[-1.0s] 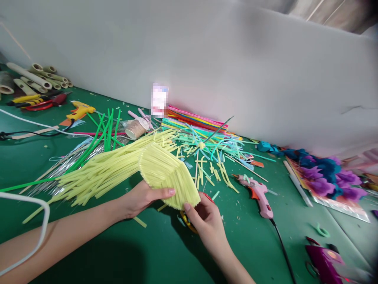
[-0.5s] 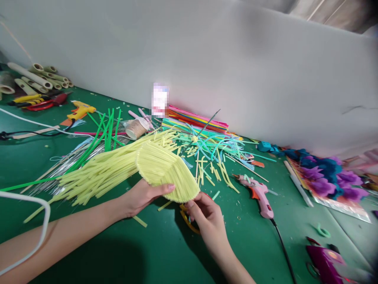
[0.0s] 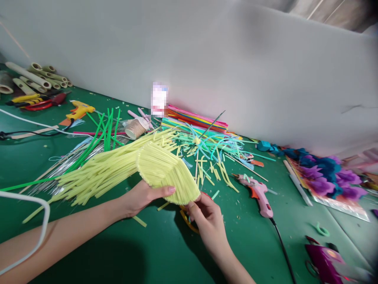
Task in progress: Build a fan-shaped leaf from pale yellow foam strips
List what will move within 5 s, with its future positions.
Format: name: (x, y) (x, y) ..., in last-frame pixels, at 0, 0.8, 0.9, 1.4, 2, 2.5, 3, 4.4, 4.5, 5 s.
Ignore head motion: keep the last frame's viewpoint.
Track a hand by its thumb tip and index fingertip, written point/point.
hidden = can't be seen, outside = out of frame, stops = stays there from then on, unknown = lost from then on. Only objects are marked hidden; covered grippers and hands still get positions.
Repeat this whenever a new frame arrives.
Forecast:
pale yellow fan-shaped leaf on a wire stem: (168, 174) (167, 175) (167, 176) (167, 175) (175, 172) (177, 177) (181, 198) (180, 209) stops
left hand: (175, 189)/(181, 178) (175, 190)/(180, 179) (175, 191)/(180, 180) (173, 182)/(179, 174) (167, 176)/(171, 168) (156, 157)/(167, 160) (166, 165)/(179, 172) (171, 189)/(170, 200) (171, 187)/(173, 201) (173, 184)/(171, 199)
right hand: (188, 200)/(187, 208) (200, 194)/(198, 199) (200, 194)/(199, 201) (197, 193)/(194, 193) (203, 191)/(203, 189) (209, 191)/(204, 182) (205, 191)/(206, 180) (198, 193)/(196, 191) stops

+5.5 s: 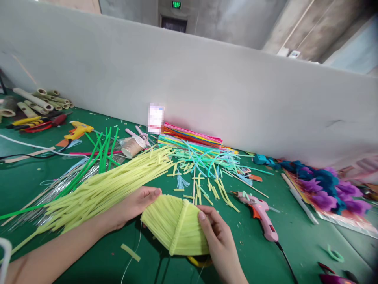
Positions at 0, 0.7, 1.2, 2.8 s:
pale yellow fan-shaped leaf on a wire stem: (178, 226) (202, 202) (209, 239) (184, 233)
left hand: (164, 191)/(160, 209) (171, 217)/(178, 233) (174, 216)/(177, 209) (171, 214)/(164, 221)
right hand: (200, 214)/(196, 210) (221, 210)/(213, 198) (216, 219)/(212, 209) (195, 217)/(195, 229)

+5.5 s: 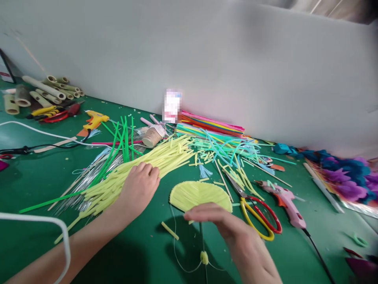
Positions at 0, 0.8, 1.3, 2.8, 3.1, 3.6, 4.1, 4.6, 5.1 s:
long pale yellow strip: hidden (202, 195) (226, 188) (275, 213) (283, 211) (287, 210) (243, 214) (227, 220) (211, 209)
left hand: (157, 176)/(155, 180) (178, 200)/(180, 202) (177, 198)/(180, 201) (169, 182)/(175, 178) (180, 206)/(175, 209) (184, 228)/(178, 226) (188, 234)/(185, 230) (184, 221)/(182, 225) (175, 193)/(174, 198)

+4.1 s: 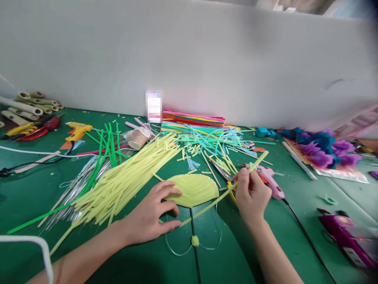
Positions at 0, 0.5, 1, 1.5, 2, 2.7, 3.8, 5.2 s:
pale yellow fan-shaped leaf on a wire stem: (191, 190) (190, 189) (182, 182) stops
long pale yellow strip: (224, 195) (212, 203) (197, 196) (194, 197) (180, 197) (176, 196) (177, 210) (179, 218)
left hand: (178, 223)/(176, 219) (174, 212)/(173, 216) (163, 188)/(163, 193) (162, 182)/(164, 181) (151, 166)/(152, 166) (157, 177)/(162, 180) (173, 198)/(175, 199) (177, 208)/(181, 207)
right hand: (243, 171)/(235, 181) (236, 171)/(232, 182) (220, 174)/(225, 188) (213, 177)/(216, 188) (195, 189)/(194, 189) (197, 188)/(192, 187) (185, 203)/(179, 195) (183, 210)/(177, 202)

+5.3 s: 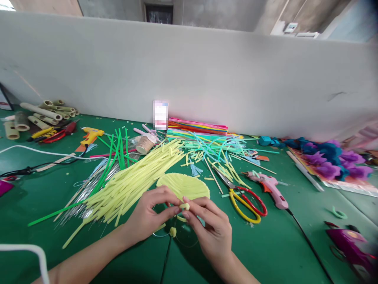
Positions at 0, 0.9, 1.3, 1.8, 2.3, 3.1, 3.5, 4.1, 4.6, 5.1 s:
long pale yellow strip: (182, 219) (180, 215) (182, 215) (184, 213) (185, 212) (185, 204) (180, 205) stops
left hand: (180, 209)/(184, 209) (180, 214)/(184, 206) (187, 223)/(187, 209) (185, 219)/(184, 213) (187, 219)/(185, 210) (180, 210)/(180, 208) (179, 209)/(179, 208) (177, 199)/(177, 201) (178, 209)/(181, 208) (180, 206)/(180, 206)
right hand: (186, 211)/(182, 201) (192, 207)/(189, 208) (191, 206)/(188, 207) (198, 196)/(195, 200) (194, 200)/(190, 204) (191, 202)/(191, 189) (186, 208)/(178, 207) (183, 211)/(183, 214) (182, 209)/(182, 212) (182, 207)/(178, 206)

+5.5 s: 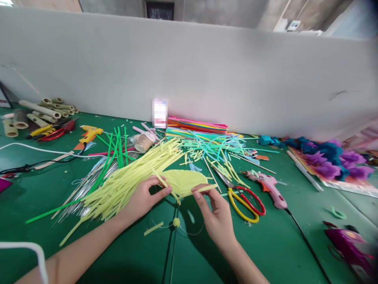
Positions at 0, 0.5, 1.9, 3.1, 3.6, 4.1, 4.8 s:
pale yellow fan-shaped leaf on a wire stem: (182, 182) (183, 174) (172, 193) (166, 203) (171, 211) (158, 183) (160, 183)
long pale yellow strip: (179, 199) (185, 187) (190, 216) (187, 217) (199, 253) (185, 189) (183, 185)
left hand: (171, 189)/(170, 190) (167, 182)/(164, 184) (160, 177)/(166, 173) (172, 189)/(175, 183) (177, 198)/(180, 194) (159, 172)/(160, 167) (158, 174)/(160, 167)

